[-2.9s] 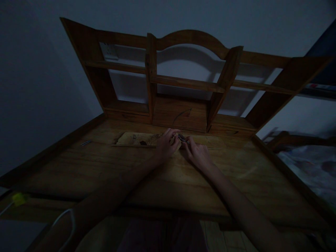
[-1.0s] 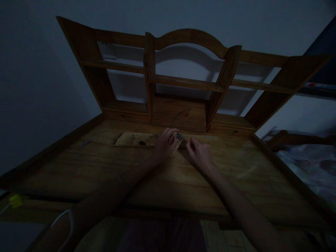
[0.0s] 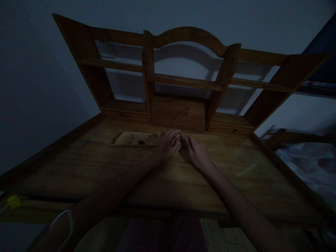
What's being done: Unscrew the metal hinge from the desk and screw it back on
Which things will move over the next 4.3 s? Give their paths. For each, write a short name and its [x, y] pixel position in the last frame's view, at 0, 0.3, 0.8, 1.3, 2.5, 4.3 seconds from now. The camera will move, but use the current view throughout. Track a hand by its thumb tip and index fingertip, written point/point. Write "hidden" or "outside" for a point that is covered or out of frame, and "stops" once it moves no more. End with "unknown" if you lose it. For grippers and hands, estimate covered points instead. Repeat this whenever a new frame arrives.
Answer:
left hand: [177, 139]/[182, 133] [179, 140]/[183, 134] [180, 141]/[184, 135] [179, 141]/[184, 135] [179, 141]/[184, 135] [175, 134]/[174, 128]
right hand: [186, 141]/[185, 144] [184, 142]/[183, 144] [183, 144]/[182, 143] [184, 143]/[182, 142] [183, 144]/[182, 142] [201, 131]/[197, 136]

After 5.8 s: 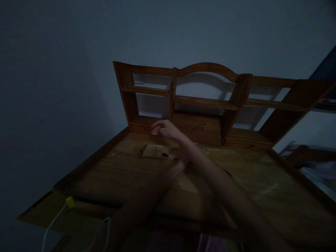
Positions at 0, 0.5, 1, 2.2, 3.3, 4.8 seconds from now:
small wooden board with metal hinge: hidden [199, 154] hidden [202, 147] [206, 156] [204, 155]

